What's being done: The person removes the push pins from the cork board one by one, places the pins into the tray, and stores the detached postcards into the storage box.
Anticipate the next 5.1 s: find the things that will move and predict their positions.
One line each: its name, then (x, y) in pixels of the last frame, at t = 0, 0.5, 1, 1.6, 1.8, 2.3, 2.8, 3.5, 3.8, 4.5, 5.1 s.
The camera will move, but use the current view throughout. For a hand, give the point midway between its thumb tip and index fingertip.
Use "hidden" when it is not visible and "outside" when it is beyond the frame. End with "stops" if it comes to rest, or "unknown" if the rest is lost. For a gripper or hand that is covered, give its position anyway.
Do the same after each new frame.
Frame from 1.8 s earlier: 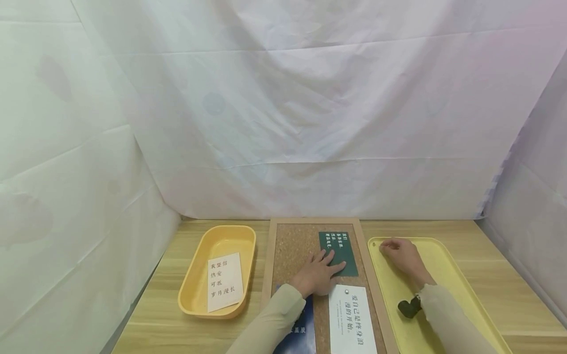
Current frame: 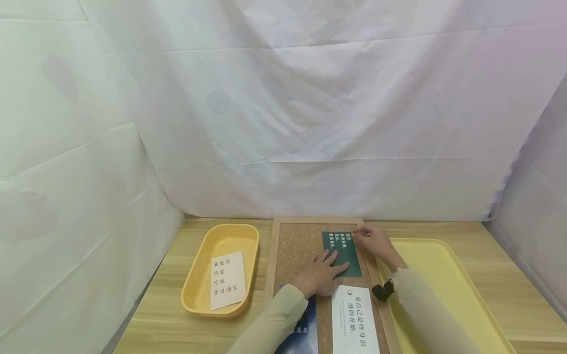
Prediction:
right hand: (354, 236) (349, 235) (349, 235) (347, 237) (348, 236) (349, 233) (344, 232) (341, 242) stops

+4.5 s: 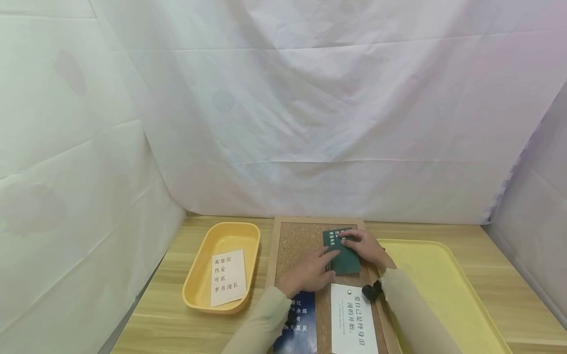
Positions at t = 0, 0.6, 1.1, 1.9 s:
left hand: (339, 263) (332, 258) (326, 254) (312, 250)

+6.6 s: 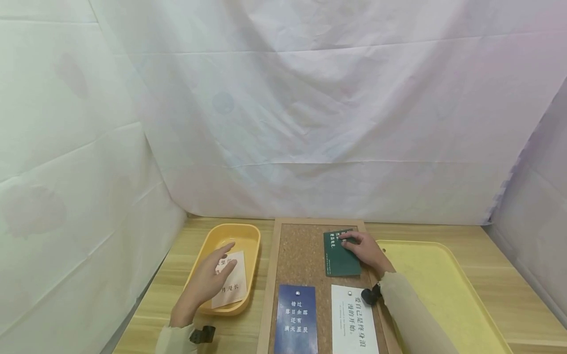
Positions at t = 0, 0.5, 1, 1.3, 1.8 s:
left hand: (235, 255) (223, 254) (210, 255) (203, 258) (200, 264)

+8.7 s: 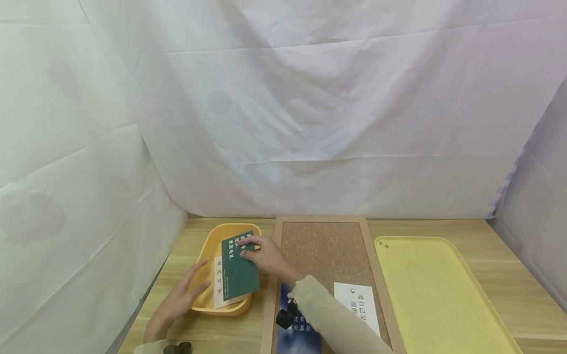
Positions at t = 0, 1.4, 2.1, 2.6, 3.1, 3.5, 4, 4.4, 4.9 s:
dark green postcard with white text: (240, 265) (229, 271) (229, 275) stops
right hand: (237, 251) (227, 262) stops

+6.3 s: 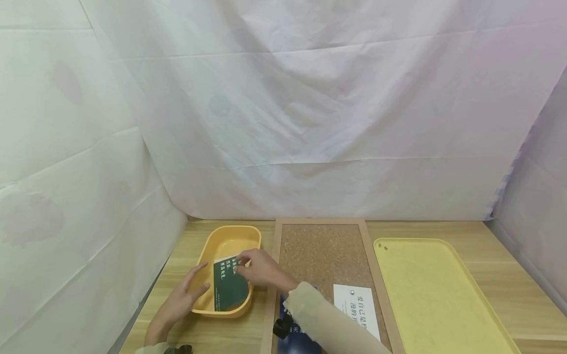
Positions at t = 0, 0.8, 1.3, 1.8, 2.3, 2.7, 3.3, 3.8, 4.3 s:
right hand: (234, 268) (252, 261) (271, 267) (285, 274) (295, 278) (300, 284) (300, 294) stops

